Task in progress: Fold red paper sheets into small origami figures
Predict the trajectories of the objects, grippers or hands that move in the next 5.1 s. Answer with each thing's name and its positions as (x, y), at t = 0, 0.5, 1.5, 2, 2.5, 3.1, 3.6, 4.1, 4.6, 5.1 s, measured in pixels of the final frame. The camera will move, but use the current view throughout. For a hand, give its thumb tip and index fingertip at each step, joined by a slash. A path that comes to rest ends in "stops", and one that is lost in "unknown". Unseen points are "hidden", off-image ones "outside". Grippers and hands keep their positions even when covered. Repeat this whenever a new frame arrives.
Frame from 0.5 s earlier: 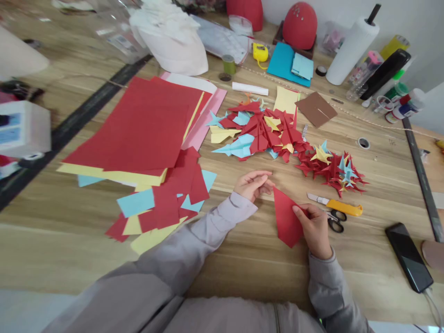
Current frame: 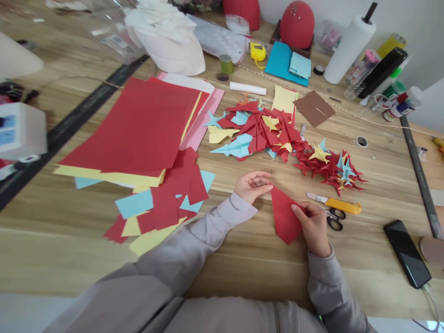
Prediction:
folded red paper piece: (285, 216) (284, 218) (280, 213) (280, 214) (280, 215) (281, 216) (281, 215) (280, 216) (281, 215) (279, 204)
left hand: (274, 188)/(270, 177) (273, 186)/(267, 175) (269, 190)/(271, 187) (272, 193)/(274, 187) (273, 199)/(278, 192) (274, 198)/(275, 195) (273, 198)/(274, 193) stops
right hand: (293, 207)/(291, 207) (292, 206)/(291, 206) (290, 202)/(287, 203) (289, 202)/(287, 203) (289, 202)/(286, 205) (289, 203)/(286, 204) (289, 203)/(286, 205) (288, 203)/(286, 204) (287, 205)/(289, 203) (278, 220)/(277, 211)

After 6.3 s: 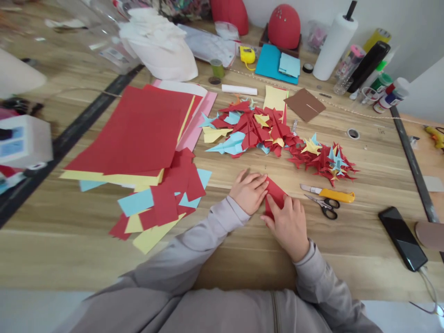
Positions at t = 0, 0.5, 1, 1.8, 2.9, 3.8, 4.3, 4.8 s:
folded red paper piece: (275, 196) (274, 193) (271, 187) (273, 188) (276, 193) (272, 187) (275, 194) (275, 197)
left hand: (267, 191)/(271, 184) (257, 186)/(269, 171) (261, 191)/(268, 166) (258, 186)/(269, 170) (260, 184)/(267, 175) (262, 191)/(269, 181) stops
right hand: (262, 217)/(270, 195) (257, 215)/(268, 193) (253, 201)/(267, 181) (254, 207)/(267, 189) (259, 217)/(266, 196) (263, 200)/(267, 183) (262, 218)/(266, 199) (259, 228)/(264, 203)

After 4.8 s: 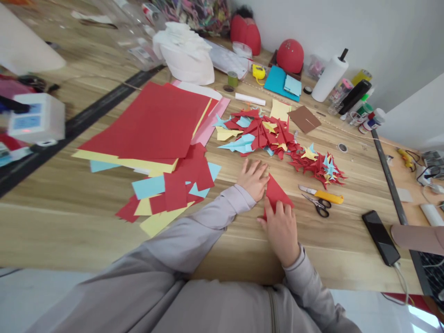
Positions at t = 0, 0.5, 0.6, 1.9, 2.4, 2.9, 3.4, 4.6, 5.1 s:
folded red paper piece: (276, 194) (277, 198) (277, 199) (275, 195) (274, 193) (273, 187) (272, 189) (272, 184) (275, 183)
left hand: (264, 188)/(270, 179) (264, 188)/(270, 179) (264, 188)/(270, 179) (270, 196)/(272, 192) (275, 228)/(277, 207) (261, 200)/(271, 194) (259, 199)/(264, 192) (260, 187)/(252, 192) (265, 196)/(271, 188)
right hand: (261, 221)/(266, 199) (261, 231)/(265, 214) (260, 232)/(265, 216) (270, 214)/(270, 213) (282, 203)/(277, 206) (279, 204)/(277, 194) (282, 203)/(278, 198) (282, 188)/(283, 194) (281, 189)/(283, 194)

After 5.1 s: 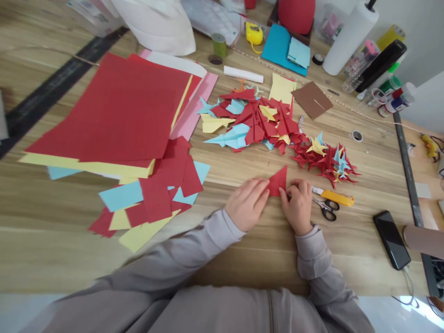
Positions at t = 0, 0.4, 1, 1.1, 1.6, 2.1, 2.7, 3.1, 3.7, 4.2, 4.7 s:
left hand: (264, 201)/(271, 191) (277, 221)/(276, 193) (277, 221)/(278, 195) (277, 220)/(278, 194) (273, 214)/(275, 194) (273, 217)/(278, 199) (271, 214)/(278, 201) (272, 216)/(276, 194) (272, 217)/(278, 199) (271, 216)/(278, 199) (268, 217)/(273, 200)
right hand: (282, 189)/(285, 196) (283, 189)/(286, 183) (290, 189)/(284, 179) (286, 190)/(285, 180) (283, 195)/(283, 191) (296, 197)/(285, 188) (290, 198)/(283, 184) (282, 199)/(275, 188) (295, 199)/(283, 184) (293, 201)/(280, 190) (280, 204)/(269, 193)

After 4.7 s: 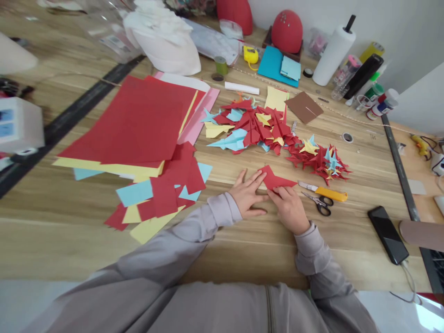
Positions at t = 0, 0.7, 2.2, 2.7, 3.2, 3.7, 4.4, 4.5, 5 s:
folded red paper piece: (275, 181) (274, 181) (274, 178) (271, 175) (272, 172) (272, 169) (272, 173) stops
left hand: (265, 213)/(270, 198) (267, 195)/(270, 184) (266, 184)/(267, 182) (273, 204)/(272, 196) (274, 207)/(275, 200) (274, 205)/(273, 200) (262, 181)/(266, 169) stops
right hand: (276, 201)/(266, 191) (275, 200)/(267, 191) (271, 196)/(267, 185) (271, 191)/(266, 184) (269, 187)/(266, 176) (269, 176)/(265, 166) (268, 184)/(265, 173) stops

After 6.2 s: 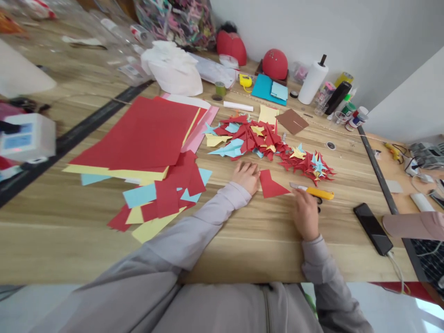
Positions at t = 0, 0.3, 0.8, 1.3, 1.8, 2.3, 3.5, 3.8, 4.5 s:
folded red paper piece: (271, 187) (268, 185) (263, 179) (264, 179) (260, 179) (258, 183) stops
yellow utility knife: (314, 191) (311, 190) (313, 187) (286, 198) (285, 189) (284, 191) (281, 197) stops
left hand: (256, 181)/(261, 174) (255, 181)/(256, 173) (251, 186)/(252, 180) (259, 188)/(263, 182) (258, 189)/(261, 179) (262, 179)/(269, 172) stops
right hand: (298, 202)/(292, 191) (320, 194)/(319, 186) (319, 195)/(320, 190) (292, 200)/(297, 193) (287, 194)/(288, 187) (285, 194)/(283, 185) (288, 201)/(281, 192) (288, 203)/(281, 194) (281, 203)/(279, 192)

